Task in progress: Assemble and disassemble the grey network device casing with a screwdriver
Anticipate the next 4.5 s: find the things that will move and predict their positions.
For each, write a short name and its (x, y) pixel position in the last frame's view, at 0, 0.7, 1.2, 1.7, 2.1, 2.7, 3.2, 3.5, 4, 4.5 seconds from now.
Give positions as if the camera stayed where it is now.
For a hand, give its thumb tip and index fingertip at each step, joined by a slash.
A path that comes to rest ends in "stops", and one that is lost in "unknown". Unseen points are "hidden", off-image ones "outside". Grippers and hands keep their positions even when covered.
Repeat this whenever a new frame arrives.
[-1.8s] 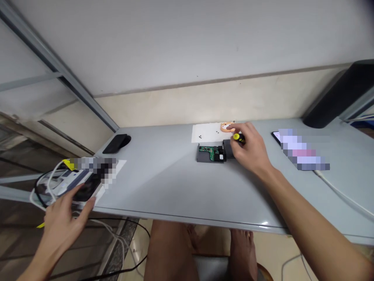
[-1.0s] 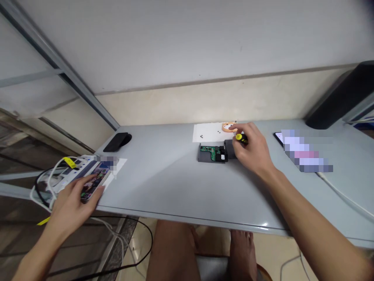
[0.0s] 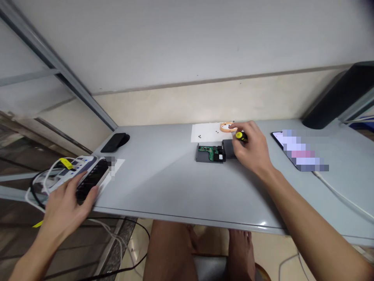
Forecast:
black and yellow screwdriver: (241, 137) (243, 134) (235, 142) (228, 151) (229, 149) (230, 148) (242, 140) (233, 157) (230, 162) (230, 161)
green circuit board: (213, 152) (213, 152) (213, 152) (212, 152) (211, 152) (211, 151) (216, 140) (209, 164) (209, 168) (210, 169)
left hand: (93, 184)/(92, 167) (170, 168)/(177, 161) (206, 159)/(206, 140) (202, 162)/(201, 144) (202, 160)/(201, 144) (199, 160)/(201, 140) (198, 158)/(199, 136) (198, 161)/(197, 136) (195, 161)/(197, 139) (195, 161)/(199, 141)
right hand: (237, 140)/(228, 131) (236, 139)/(230, 136) (227, 147)/(223, 144) (216, 159)/(215, 153) (216, 157)/(215, 152) (217, 156)/(216, 152) (221, 148)/(224, 143) (216, 169)/(217, 162) (213, 178)/(214, 169) (214, 171)/(214, 166)

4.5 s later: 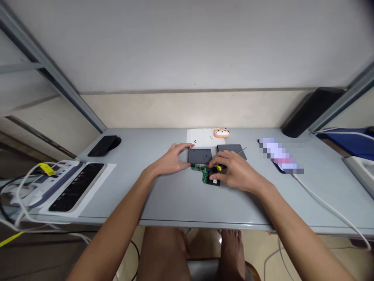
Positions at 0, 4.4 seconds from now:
black and yellow screwdriver: (224, 165) (238, 152)
left hand: (191, 166)/(195, 147) (62, 205)/(55, 207)
right hand: (209, 175)/(210, 171) (227, 150)/(227, 152)

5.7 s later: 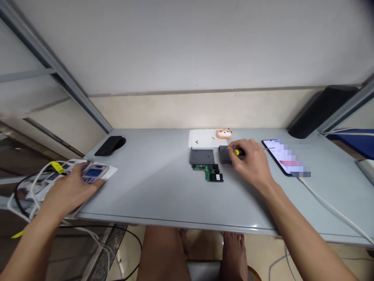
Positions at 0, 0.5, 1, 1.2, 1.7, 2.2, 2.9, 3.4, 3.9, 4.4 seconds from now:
black and yellow screwdriver: (241, 152) (241, 153) (240, 153) (239, 153) (221, 174) (234, 179) (216, 160) (219, 162) (219, 165) (253, 122)
green circuit board: (209, 172) (209, 172) (209, 172) (209, 172) (208, 173) (218, 174) (206, 158) (207, 161) (206, 160) (209, 157)
grey device casing base: (202, 156) (202, 156) (202, 156) (202, 156) (202, 157) (202, 157) (197, 162) (198, 164) (198, 164) (202, 162)
right hand: (230, 150)/(229, 153) (230, 150)/(229, 153) (230, 150)/(229, 152) (229, 150)/(227, 152) (208, 181)/(209, 173) (218, 182)/(215, 172) (204, 158)/(209, 152) (209, 169)/(206, 161) (208, 167)/(208, 163) (236, 119)/(232, 124)

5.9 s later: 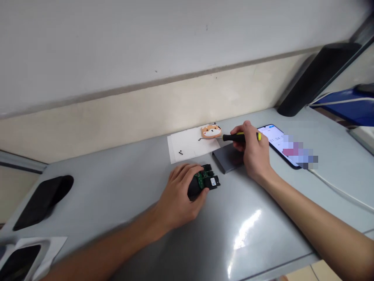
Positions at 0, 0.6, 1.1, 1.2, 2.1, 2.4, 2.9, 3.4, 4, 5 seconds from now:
black and yellow screwdriver: (236, 137) (243, 148) (241, 150) (242, 150) (242, 150) (243, 147) (245, 149) (237, 158) (228, 148) (223, 148)
left hand: (201, 185)/(204, 171) (184, 176)/(194, 167) (182, 175)/(189, 175) (182, 175)/(189, 175) (187, 173)/(192, 170) (201, 182)/(200, 167) (203, 183)/(201, 166) (195, 172)/(198, 173) (198, 175)/(199, 178) (205, 182)/(204, 167)
right hand: (244, 116)/(231, 136) (248, 128)/(233, 148) (248, 129)/(235, 150) (249, 129)/(235, 150) (250, 130)/(236, 150) (252, 126)/(239, 147) (250, 128)/(243, 148) (240, 136)/(232, 156) (223, 131)/(227, 139) (213, 136)/(220, 144)

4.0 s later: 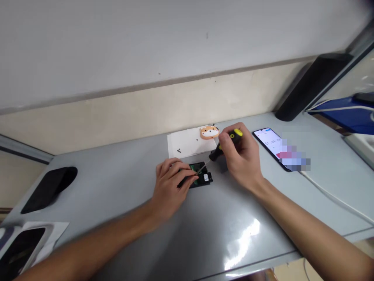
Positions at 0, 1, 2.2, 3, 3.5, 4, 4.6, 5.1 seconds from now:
black and yellow screwdriver: (221, 148) (218, 147) (217, 151) (206, 148) (206, 149) (213, 153) (214, 148) (213, 143)
left hand: (194, 172)/(195, 176) (201, 180)/(201, 166) (202, 180)/(202, 165) (202, 179)/(202, 168) (204, 182)/(200, 176) stops
right hand: (217, 131)/(222, 139) (208, 136)/(215, 143) (208, 141)/(213, 149) (188, 144)/(203, 149) (180, 143)/(196, 146) (214, 112)/(210, 136) (217, 112)/(201, 132) (229, 107)/(206, 134)

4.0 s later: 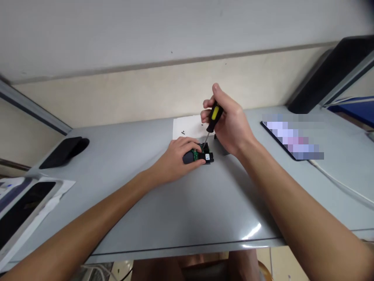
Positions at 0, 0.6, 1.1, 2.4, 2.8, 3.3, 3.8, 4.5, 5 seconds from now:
black and yellow screwdriver: (213, 120) (215, 117) (215, 110) (217, 115) (223, 113) (222, 120) (218, 122) (221, 111) (217, 119)
right hand: (218, 65)/(213, 105) (220, 70)/(204, 101) (233, 64)/(208, 103) (213, 85)/(207, 91) (206, 82)/(211, 102) (218, 70)/(222, 99) (210, 79)/(216, 99) (220, 71)/(216, 95) (218, 71)/(210, 101)

